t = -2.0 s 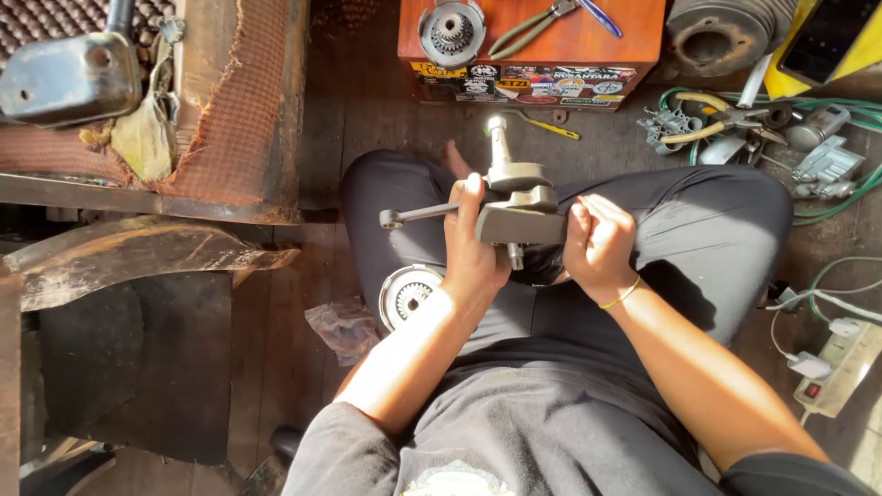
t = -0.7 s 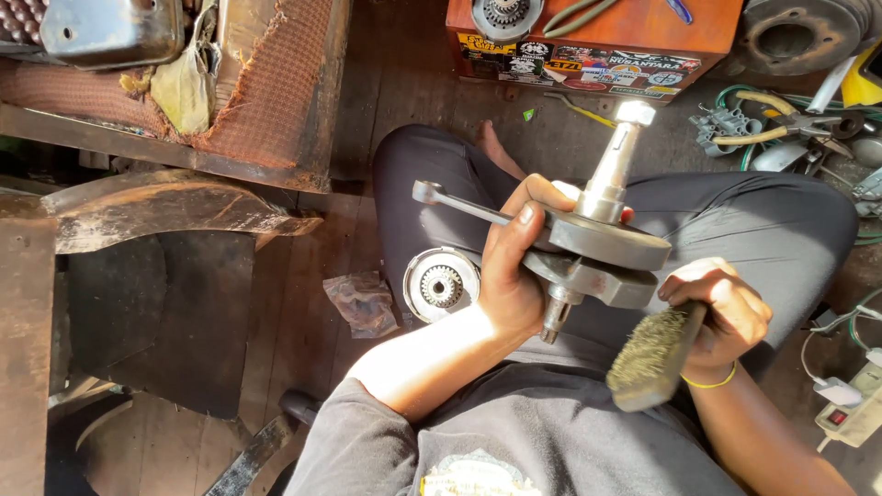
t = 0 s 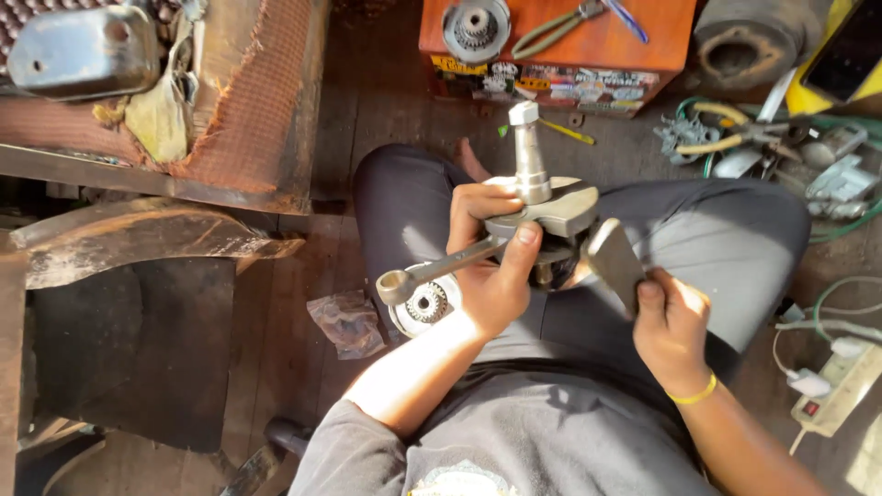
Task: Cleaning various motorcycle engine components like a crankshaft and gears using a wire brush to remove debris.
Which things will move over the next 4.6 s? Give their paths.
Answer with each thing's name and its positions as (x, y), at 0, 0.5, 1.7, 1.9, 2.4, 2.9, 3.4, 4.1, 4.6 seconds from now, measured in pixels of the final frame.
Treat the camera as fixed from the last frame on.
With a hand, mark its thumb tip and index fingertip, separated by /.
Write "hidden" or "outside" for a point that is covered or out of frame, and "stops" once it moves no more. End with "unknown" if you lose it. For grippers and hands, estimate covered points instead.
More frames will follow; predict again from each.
metal crankshaft with connecting rod: (544, 225) (526, 208) (569, 241) (577, 251) (551, 265) (531, 284) (536, 287) (528, 281) (557, 301)
wire brush: (617, 267) (603, 235) (626, 196) (637, 195) (736, 189) (604, 197) (545, 230) (569, 192) (635, 190)
left hand: (536, 224)/(521, 210) (530, 213)/(507, 204) (561, 233)/(554, 224) (582, 258)/(566, 240) (533, 270)/(550, 225) (497, 267)/(542, 243) (512, 273)/(534, 247) (495, 261)/(525, 237) (541, 287)/(552, 246)
right hand: (647, 269)/(643, 305) (599, 281)/(611, 302) (608, 261)/(594, 212) (625, 273)/(601, 221) (690, 253)/(694, 209) (628, 206)/(646, 213) (573, 224)/(585, 232) (595, 197)/(596, 198) (581, 236)/(584, 233)

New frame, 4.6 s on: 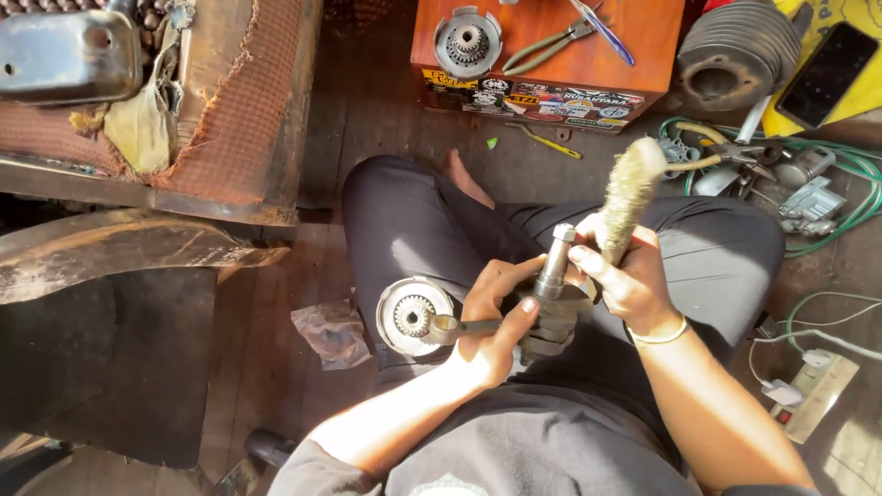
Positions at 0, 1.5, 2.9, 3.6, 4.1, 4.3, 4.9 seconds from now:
metal crankshaft with connecting rod: (547, 314) (542, 344) (516, 308) (510, 303) (516, 311) (519, 325) (534, 313)
wire brush: (623, 207) (693, 321) (602, 249) (599, 239) (582, 282) (552, 290) (698, 288)
left hand: (533, 301)/(543, 260) (513, 347)/(560, 315) (484, 300)/(525, 270) (472, 296)/(508, 270) (468, 288)/(500, 278) (470, 287)/(509, 278) (481, 309)/(518, 259)
right hand: (570, 250)/(573, 246) (589, 334)/(582, 302) (646, 244)/(622, 260) (632, 233)/(627, 255) (612, 270)/(612, 274) (577, 274)/(591, 275) (611, 324)/(585, 278)

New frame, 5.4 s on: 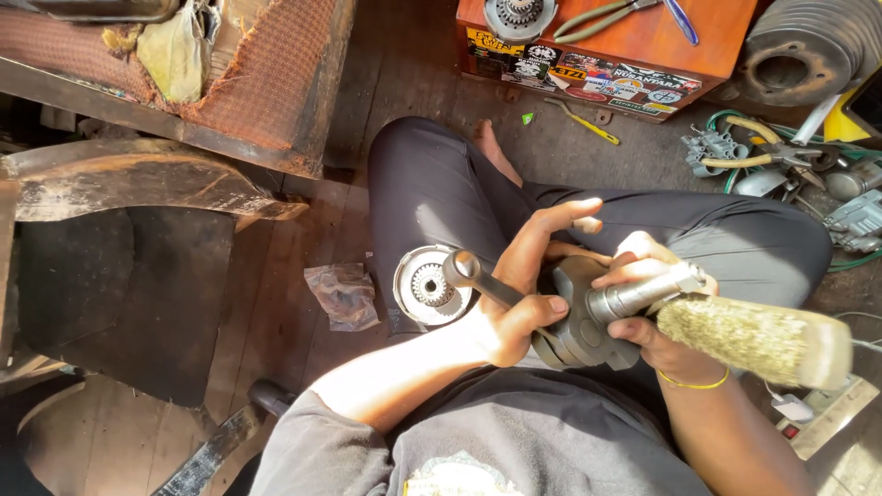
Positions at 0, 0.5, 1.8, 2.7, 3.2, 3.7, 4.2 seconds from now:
metal crankshaft with connecting rod: (584, 313) (584, 314) (564, 217) (635, 204) (698, 53) outside outside
wire brush: (744, 339) (745, 396) (640, 216) outside (789, 133) (713, 118) (703, 120)
left hand: (554, 312)/(592, 206) (551, 291)/(597, 217) (607, 150)/(582, 188) (613, 162)/(638, 164) outside/(663, 35) outside outside
right hand: (604, 335)/(601, 289) (599, 340)/(613, 297) (576, 239)/(587, 227) outside (733, 142)/(717, 147) (684, 130)/(671, 137) (675, 130)/(662, 138)

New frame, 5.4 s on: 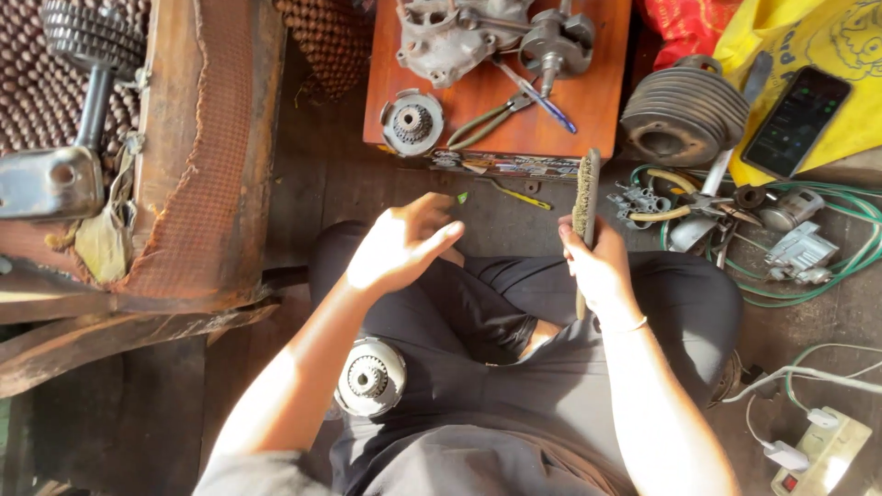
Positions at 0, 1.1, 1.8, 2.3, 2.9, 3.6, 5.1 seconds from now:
wire brush: (584, 209) (560, 241) (561, 244) (503, 287) (531, 264) (505, 264) (522, 259)
round clutch basket with gear: (368, 376) (394, 386) (481, 295) (488, 291) (480, 280) (498, 281) (494, 284)
left hand: (460, 229)/(449, 206) (307, 456)/(353, 351) (423, 286)/(479, 254) (456, 275)/(489, 246) (424, 263)/(483, 252) (476, 264)/(484, 238) (503, 331)/(475, 250)
right hand: (560, 226)/(560, 224) (541, 261)/(545, 252) (542, 264)/(549, 247) (481, 318)/(499, 301) (501, 297)/(519, 266) (493, 304)/(503, 273) (507, 283)/(521, 294)

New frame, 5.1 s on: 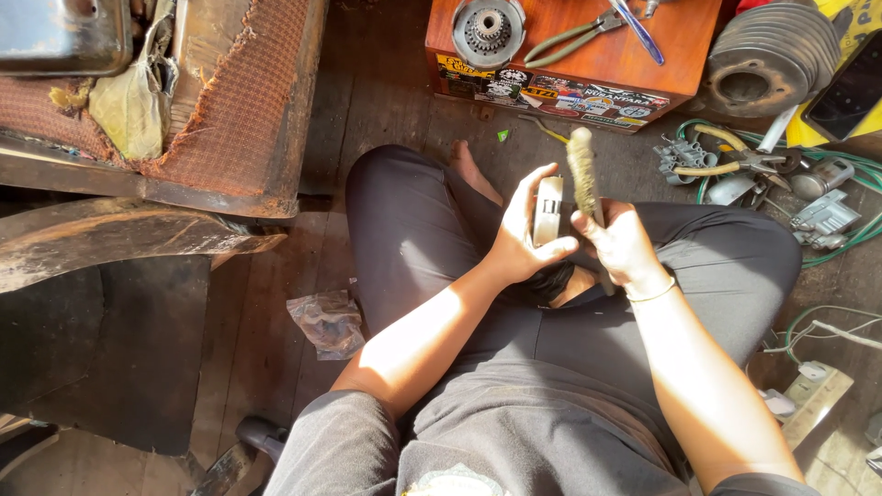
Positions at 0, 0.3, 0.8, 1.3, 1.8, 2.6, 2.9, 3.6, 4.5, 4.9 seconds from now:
wire brush: (586, 186) (596, 192) (597, 189) (603, 191) (595, 192) (587, 197) (592, 191) (583, 183) (615, 179) (587, 189)
round clutch basket with gear: (549, 214) (555, 224) (556, 226) (560, 230) (557, 232) (559, 232) (556, 229) (545, 205) stops
left hand: (580, 247)/(552, 164) (586, 262)/(563, 180) (587, 263)/(564, 182) (588, 268)/(568, 187) (587, 269)/(569, 186) (587, 265)/(570, 185) (584, 265)/(566, 185) (554, 219)/(541, 157) (519, 190)/(535, 164) (507, 193)/(540, 156)
right hand: (569, 210)/(576, 225) (563, 250)/(569, 214) (552, 243)/(566, 212) (561, 246)/(573, 214) (560, 244)/(572, 219) (579, 205)/(569, 221) (560, 240)/(569, 222) (549, 235)/(571, 200) (640, 179)/(614, 198) (612, 197)/(605, 198)

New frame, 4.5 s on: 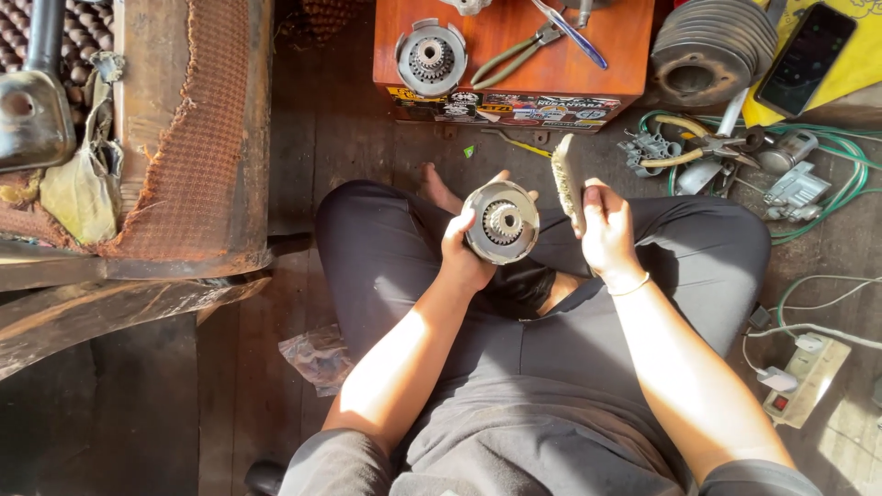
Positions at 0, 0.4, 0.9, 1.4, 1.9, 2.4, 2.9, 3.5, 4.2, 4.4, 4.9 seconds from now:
wire brush: (568, 186) (543, 199) (570, 194) (664, 136) (656, 88) (622, 178) (605, 180) (567, 188) (563, 189) (577, 181) (595, 202)
round clutch basket with gear: (502, 222) (500, 222) (500, 221) (604, 132) (610, 71) stops
round clutch basket with gear: (431, 58) (431, 58) (431, 58) (431, 58) (431, 58) (431, 58) (431, 58) (429, 61) (437, 86) (484, 115) (522, 243)
left hand: (476, 212)/(491, 181) (465, 216)/(493, 174) (472, 206)/(478, 196) (504, 200)/(510, 190) (531, 217)/(530, 200) (465, 175)/(470, 161) (412, 94)/(410, 101) (420, 90)/(415, 96) (425, 104)/(422, 99) (473, 128)/(466, 119) (462, 220)/(513, 207)
right hand: (592, 183)/(571, 204) (566, 205)/(563, 204) (546, 197)/(542, 195) (628, 135)/(638, 137) (630, 83)/(638, 100) (629, 163)/(601, 162) (607, 174)/(586, 167) (554, 193)/(549, 185) (553, 194)/(552, 187) (565, 188)/(564, 174) (556, 222)/(563, 210)

